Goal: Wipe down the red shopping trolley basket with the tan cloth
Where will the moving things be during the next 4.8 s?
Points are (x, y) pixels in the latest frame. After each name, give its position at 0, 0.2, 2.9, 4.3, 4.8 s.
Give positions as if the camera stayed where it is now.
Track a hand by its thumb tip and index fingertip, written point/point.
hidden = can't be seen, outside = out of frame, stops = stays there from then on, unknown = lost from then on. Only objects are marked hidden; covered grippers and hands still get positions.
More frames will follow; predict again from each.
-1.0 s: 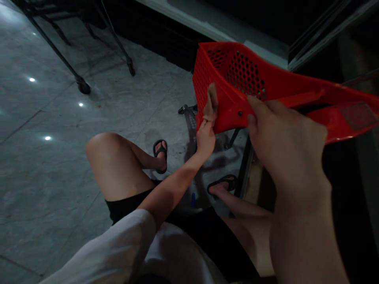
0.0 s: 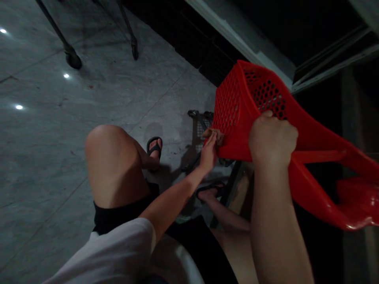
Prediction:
red shopping trolley: (269, 122) (269, 125) (302, 149) (297, 148) (294, 147)
tan cloth: (219, 132) (218, 136) (229, 93) hidden hidden
right hand: (269, 122)/(265, 122) (274, 130)/(268, 130) (284, 150)/(269, 145) (282, 146)/(272, 144) (284, 153)/(275, 153)

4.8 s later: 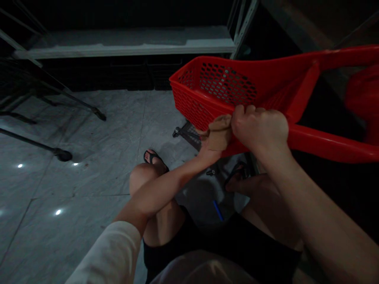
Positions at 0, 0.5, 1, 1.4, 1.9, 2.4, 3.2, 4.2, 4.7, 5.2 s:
red shopping trolley: (249, 103) (253, 104) (248, 100) (240, 84) (234, 85) (236, 78) (224, 69) (224, 72) (213, 75) (209, 77)
tan cloth: hidden hidden (182, 117) (204, 122) (191, 112) (212, 116) (211, 113) (251, 98) (240, 105) (231, 111)
right hand: (244, 115)/(242, 117) (259, 121)/(268, 124) (274, 110)/(278, 118) (232, 107)/(237, 110) (238, 109)/(238, 122) (224, 111)/(225, 118) (230, 108)/(231, 118) (262, 89)/(259, 74) unknown

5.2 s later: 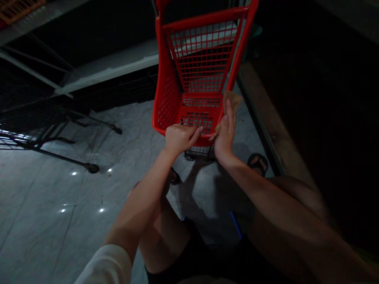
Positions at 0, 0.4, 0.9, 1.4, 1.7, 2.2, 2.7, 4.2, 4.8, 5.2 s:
red shopping trolley: (198, 83) (197, 83) (192, 80) (193, 80) (192, 78) (195, 81) (192, 82) (186, 79) (177, 85) (178, 84)
tan cloth: (231, 116) (224, 121) (213, 116) (228, 91) (210, 121) (238, 94) (227, 103) (193, 130) (233, 80) (232, 86)
left hand: (199, 128)/(191, 137) (213, 130)/(208, 116) (192, 130)/(191, 123) (191, 134)/(193, 128) (193, 127)/(194, 122) (199, 132)/(198, 123) (205, 131)/(198, 124) (187, 113)/(197, 92) (185, 126)/(193, 105) (191, 119)/(200, 100)

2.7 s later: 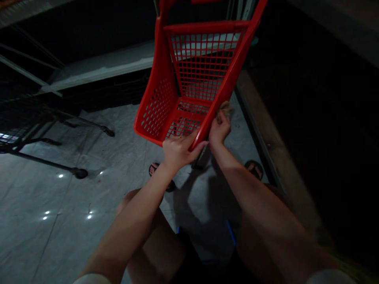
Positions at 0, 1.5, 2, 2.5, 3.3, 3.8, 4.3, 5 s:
red shopping trolley: (191, 88) (184, 84) (174, 92) (176, 90) (186, 94) (182, 87) (182, 90) (185, 85)
tan cloth: (225, 110) (190, 137) (232, 88) (231, 93) (229, 103) (194, 140) (234, 109) (209, 143)
left hand: (203, 140)/(196, 131) (185, 120)/(195, 99) (182, 135)/(192, 113) (189, 127)/(199, 107) (193, 138)/(203, 114) (192, 124)/(202, 102) (193, 127)/(197, 108) (205, 110)/(211, 97)
right hand: (216, 116)/(218, 109) (186, 146)/(183, 134) (227, 93)/(233, 85) unknown

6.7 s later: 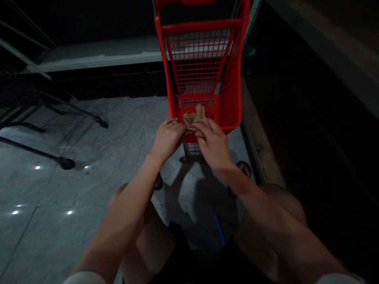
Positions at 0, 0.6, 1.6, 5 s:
red shopping trolley: (203, 79) (203, 79) (203, 75) (174, 85)
tan cloth: (195, 119) (227, 111) (216, 131) hidden
left hand: (188, 129)/(187, 130) (198, 128)/(197, 129) (195, 124)/(194, 123) (195, 130)/(193, 134)
right hand: (203, 133)/(193, 124) (227, 124)/(219, 117) (222, 133)/(216, 134) unknown

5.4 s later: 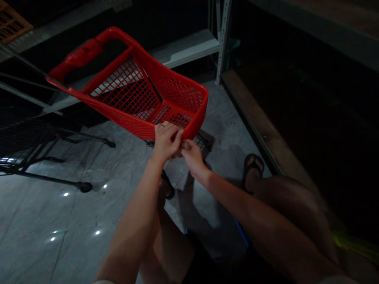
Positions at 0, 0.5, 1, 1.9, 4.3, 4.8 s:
red shopping trolley: (151, 96) (153, 97) (149, 100) (146, 100) (149, 112) (145, 115)
tan cloth: (182, 148) (218, 113) (193, 144) (195, 147) (228, 112) (211, 109)
left hand: (183, 129)/(182, 135) (189, 138)/(188, 138) (184, 140)/(180, 144) (182, 142)/(181, 145) (163, 128)/(166, 120) (160, 126)/(167, 121)
right hand: (177, 150)/(179, 148) (217, 113)/(223, 106) (187, 149)/(192, 145) (187, 150)/(191, 152) (227, 116)/(235, 111) (205, 114)/(212, 106)

